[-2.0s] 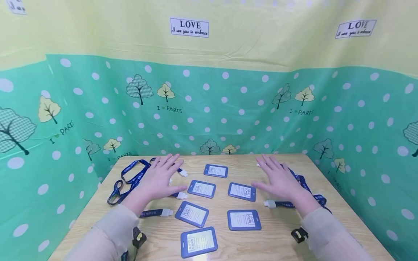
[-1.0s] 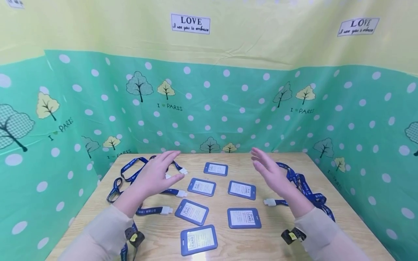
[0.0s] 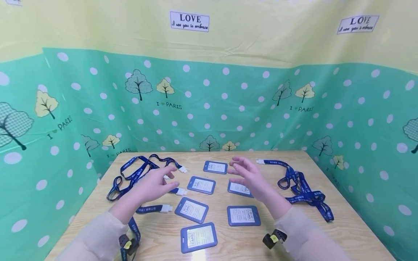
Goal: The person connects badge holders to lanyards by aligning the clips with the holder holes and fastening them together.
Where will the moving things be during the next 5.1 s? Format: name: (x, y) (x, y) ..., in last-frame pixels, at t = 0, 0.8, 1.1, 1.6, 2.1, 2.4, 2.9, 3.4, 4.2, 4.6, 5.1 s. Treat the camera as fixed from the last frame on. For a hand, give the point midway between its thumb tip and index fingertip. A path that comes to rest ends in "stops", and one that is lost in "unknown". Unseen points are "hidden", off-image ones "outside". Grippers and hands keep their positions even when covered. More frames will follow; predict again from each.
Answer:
blue lanyard with white clip: (142, 210) (142, 210) (142, 210) (135, 225) (136, 224) (136, 224) (124, 202) (120, 205) stops
left hand: (176, 178) (169, 197) (166, 202) (165, 208) (164, 212) (164, 212) (164, 214) (164, 217) (164, 222) (165, 225) (165, 226)
right hand: (231, 162) (214, 172) (209, 176) (204, 180) (201, 181) (200, 181) (199, 184) (198, 190) (197, 195) (200, 198) (201, 196)

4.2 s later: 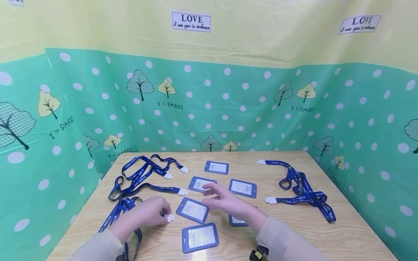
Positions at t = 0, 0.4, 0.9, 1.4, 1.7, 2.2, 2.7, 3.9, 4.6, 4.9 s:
right hand: (199, 195) (201, 198) (202, 196) (203, 192) (202, 196) (201, 207) (201, 218) (204, 243) stops

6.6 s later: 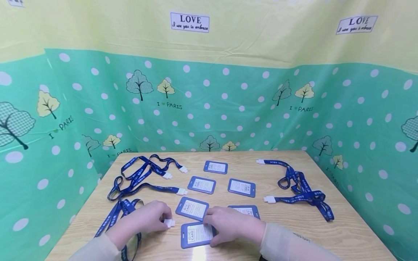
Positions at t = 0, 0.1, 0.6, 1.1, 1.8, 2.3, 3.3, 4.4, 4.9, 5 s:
blue lanyard with white clip: (123, 206) (123, 206) (123, 206) (123, 206) (124, 207) (126, 208) (128, 211) stops
left hand: (167, 228) (167, 228) (166, 229) (166, 231) (166, 234) (167, 237) (169, 239) (173, 241) stops

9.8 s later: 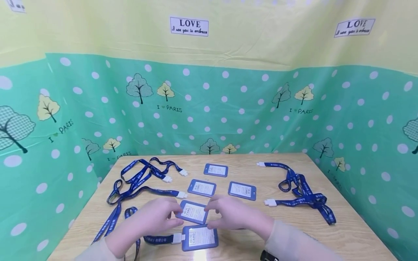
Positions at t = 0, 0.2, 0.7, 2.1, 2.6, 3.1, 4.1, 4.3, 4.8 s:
left hand: (181, 221) (181, 208) (185, 190) (187, 188) (184, 192) (185, 196) (182, 196) stops
right hand: (203, 222) (203, 211) (205, 189) (204, 179) (202, 182) (201, 184) stops

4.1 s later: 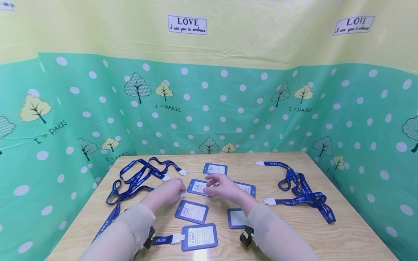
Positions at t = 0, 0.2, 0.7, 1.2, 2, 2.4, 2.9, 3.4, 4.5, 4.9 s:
left hand: (181, 196) (180, 196) (179, 197) (174, 200) (169, 206) (167, 209) stops
right hand: (201, 185) (201, 186) (200, 186) (196, 188) (190, 196) (188, 201) (187, 202) (188, 195) (190, 205) (191, 213)

